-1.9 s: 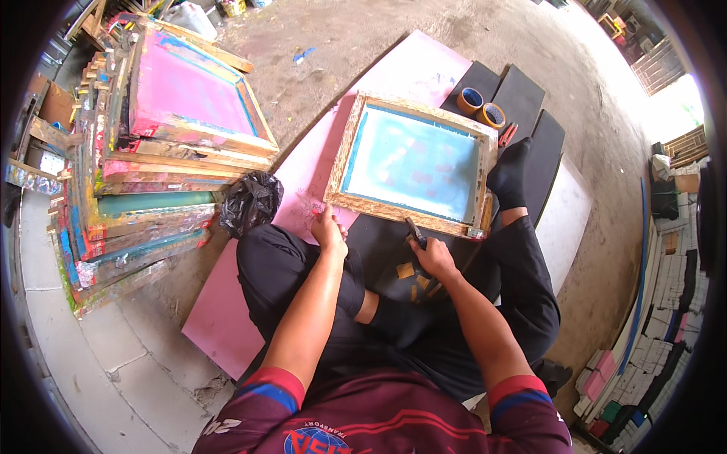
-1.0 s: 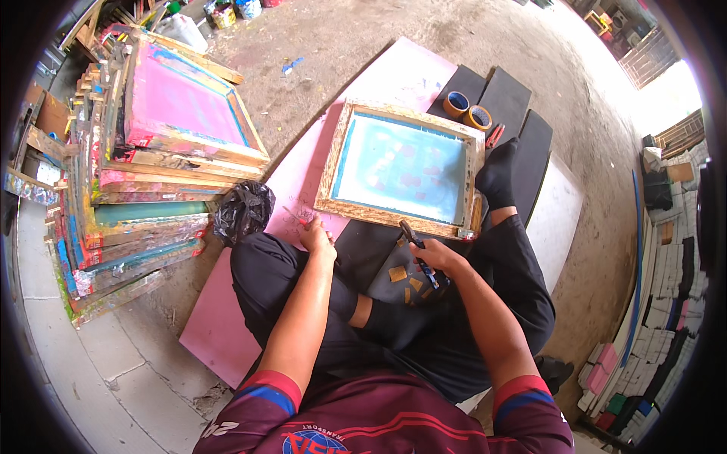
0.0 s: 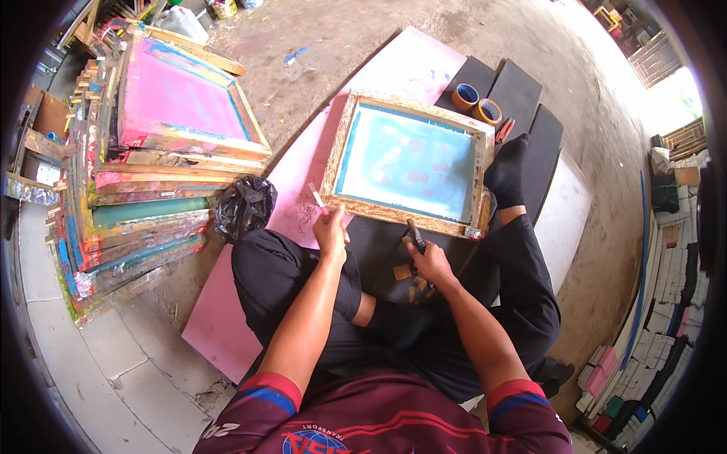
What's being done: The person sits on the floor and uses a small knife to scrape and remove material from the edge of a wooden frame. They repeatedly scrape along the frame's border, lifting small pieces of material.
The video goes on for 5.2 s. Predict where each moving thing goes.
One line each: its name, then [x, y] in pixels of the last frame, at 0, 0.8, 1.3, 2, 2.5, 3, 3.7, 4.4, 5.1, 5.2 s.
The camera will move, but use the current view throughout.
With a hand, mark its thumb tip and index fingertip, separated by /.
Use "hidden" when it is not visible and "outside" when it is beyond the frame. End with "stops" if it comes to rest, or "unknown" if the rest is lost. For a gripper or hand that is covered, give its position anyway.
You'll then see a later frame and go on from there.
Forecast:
black-handled pliers: [419, 243] [412, 248] [415, 244] [414, 240] [393, 253] [393, 257] [425, 236] [404, 249] [416, 246] [417, 246]
small red-handled screwdriver: [320, 203] [316, 206] [291, 219] [291, 215] [363, 214] [347, 210] [298, 213] [354, 207] [324, 213] [325, 213]
left hand: [341, 205]/[338, 215] [335, 204]/[335, 217] [302, 206]/[310, 216] [297, 203]/[310, 219] [375, 223]/[377, 230] [364, 217]/[362, 224] [310, 201]/[316, 212] [366, 215]/[366, 224] [341, 212]/[342, 218] [339, 211]/[340, 218]
right hand: [410, 245]/[419, 249] [408, 247]/[404, 251] [414, 236]/[405, 242] [403, 237]/[410, 252] [383, 257]/[393, 268] [391, 264]/[387, 263] [420, 238]/[421, 243] [399, 257]/[406, 262] [416, 242]/[414, 250] [416, 242]/[414, 250]

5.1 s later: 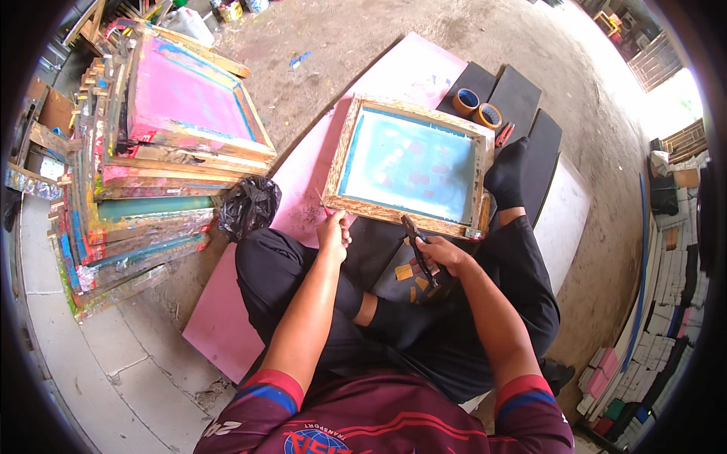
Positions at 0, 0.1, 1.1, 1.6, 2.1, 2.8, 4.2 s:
black-handled pliers: [417, 244] [417, 244] [419, 234] [397, 253] [416, 244] stops
small red-handled screwdriver: [326, 211] [327, 211] [307, 210] [361, 214] [307, 211] [311, 210] [303, 212]
left hand: [343, 210]/[344, 217] [341, 210]/[342, 216] [325, 205]/[329, 217] [377, 224]/[373, 230] [318, 203]/[323, 215] [324, 205]/[329, 216] [322, 208]/[324, 214]
right hand: [416, 240]/[415, 248] [416, 239]/[415, 248] [412, 238]/[422, 243] [391, 256]/[400, 269] [408, 242]/[413, 255] [409, 242]/[426, 245] [415, 239]/[417, 248]

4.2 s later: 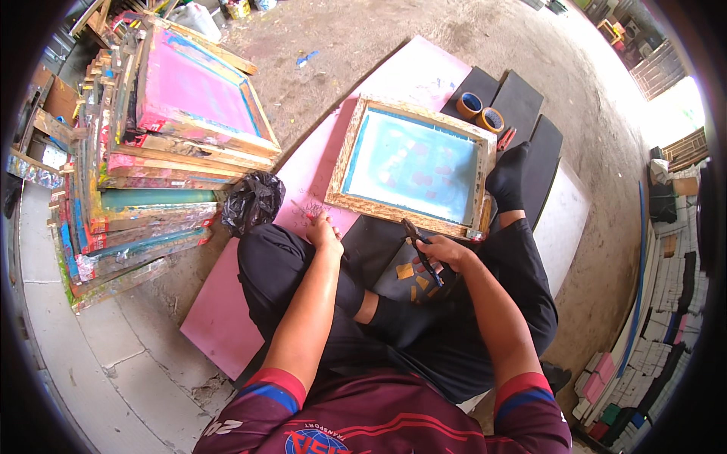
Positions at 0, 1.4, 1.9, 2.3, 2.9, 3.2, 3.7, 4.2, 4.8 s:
black-handled pliers: [419, 244] [403, 250] [412, 247] [417, 235] [413, 234] [415, 236] [414, 234] [414, 236] [399, 244]
small red-handled screwdriver: [306, 213] [367, 212] [299, 217] [301, 216] [299, 216] [302, 215] [324, 206] [334, 207] [337, 207]
left hand: [325, 209]/[327, 215] [380, 226]/[379, 229] [315, 207]/[318, 214] [312, 206]/[319, 217] [319, 208]/[318, 217] [321, 204]/[321, 215] [344, 208]/[342, 217] [351, 210]/[350, 217] [352, 210]/[355, 219]
right hand: [416, 243]/[417, 252] [399, 257]/[410, 256] [410, 241]/[410, 253] [411, 240]/[426, 242] [412, 242]/[427, 235] [412, 242]/[427, 234] [410, 241]/[426, 237] [405, 240]/[415, 250] [401, 237]/[391, 252]

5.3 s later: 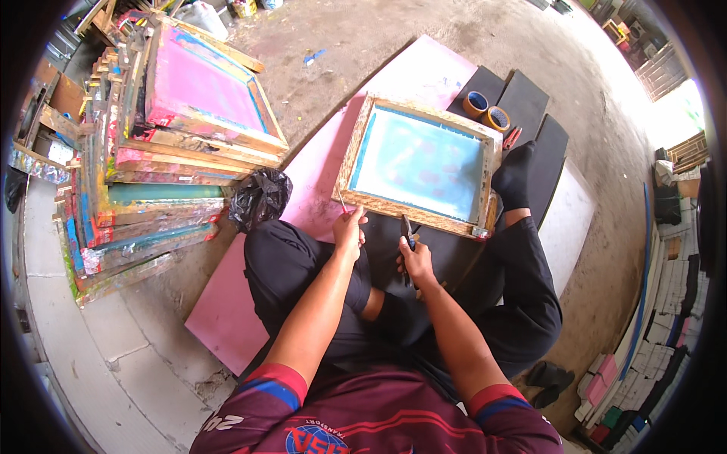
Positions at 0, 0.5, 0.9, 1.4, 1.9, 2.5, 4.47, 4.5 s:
black-handled pliers: [408, 239] [402, 239] [416, 235] [420, 232] [416, 226] [410, 240] [422, 233] [421, 234]
small red-handled screwdriver: [343, 204] [341, 205] [339, 206] [339, 207] [341, 208] [359, 204] [318, 212] [317, 213]
left hand: [360, 206]/[359, 213] [356, 204]/[356, 209] [356, 205]/[356, 207] [355, 205]/[356, 208] [356, 205]/[357, 210] [375, 211]/[377, 215] [326, 202]/[338, 214] [327, 203]/[338, 214]
right hand: [401, 238]/[401, 252] [397, 233]/[389, 247] [410, 238]/[423, 246] [415, 237]/[432, 238] [414, 234]/[431, 238] [402, 244]/[415, 247] [416, 239]/[430, 247] [416, 239]/[430, 246]

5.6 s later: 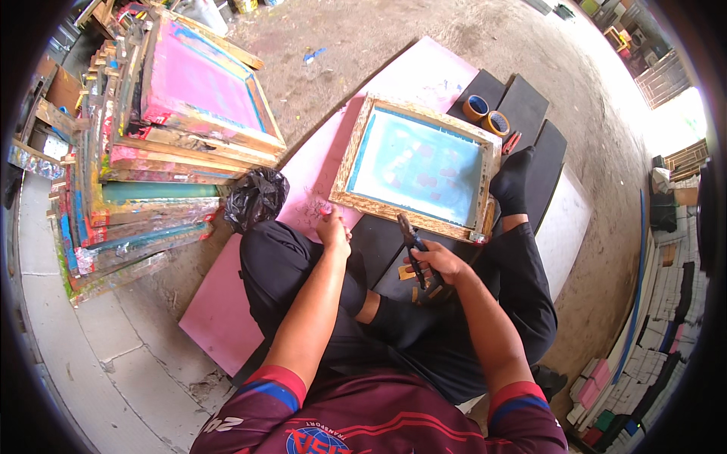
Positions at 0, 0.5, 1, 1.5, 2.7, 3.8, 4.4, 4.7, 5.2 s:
black-handled pliers: [412, 242] [422, 237] [415, 243] [398, 251] [419, 239] [424, 235] [419, 234] [418, 238] [403, 246]
small red-handled screwdriver: [323, 207] [307, 214] [313, 210] [361, 208] [302, 214] [321, 206] [314, 209] [305, 214] [361, 207]
left hand: [338, 204]/[341, 215] [317, 202]/[326, 212] [328, 203]/[331, 214] [376, 218]/[375, 222] [313, 201]/[322, 218] [338, 206]/[339, 211] [332, 207]/[333, 213] [318, 203]/[324, 214] [377, 215]/[377, 220]
right hand: [412, 251]/[409, 249] [418, 242]/[418, 245] [408, 248]/[414, 253] [392, 255]/[394, 265] [415, 244]/[425, 248] [420, 245]/[428, 242] [415, 242]/[427, 239] [415, 244]/[424, 247] [396, 254]/[406, 263]

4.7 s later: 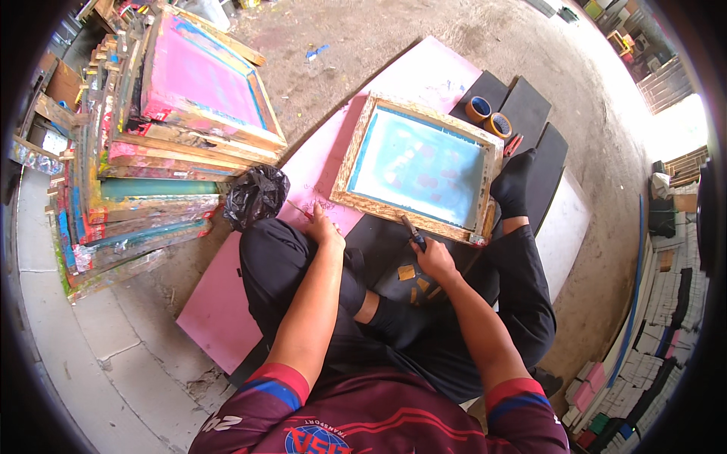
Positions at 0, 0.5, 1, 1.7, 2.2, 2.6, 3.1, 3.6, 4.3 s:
black-handled pliers: [417, 238] [402, 247] [416, 243] [414, 235] [413, 242] [400, 248] [413, 239] [416, 237] [401, 249]
small red-handled screwdriver: [304, 212] [360, 207] [328, 209] [307, 211] [346, 205] [363, 207] [310, 210] [305, 211] [366, 208]
left hand: [317, 201]/[323, 213] [377, 215]/[377, 220] [342, 202]/[345, 215] [321, 203]/[329, 212] [365, 209]/[363, 216] [376, 215]/[375, 221] [325, 205]/[330, 213] [316, 200]/[325, 214] [380, 219]/[378, 225]
right hand: [414, 245]/[423, 248] [395, 255]/[405, 264] [410, 250]/[416, 249] [410, 242]/[422, 244] [406, 247]/[416, 253] [395, 252]/[402, 261] [410, 240]/[413, 249] [407, 238]/[416, 253] [393, 254]/[401, 268]

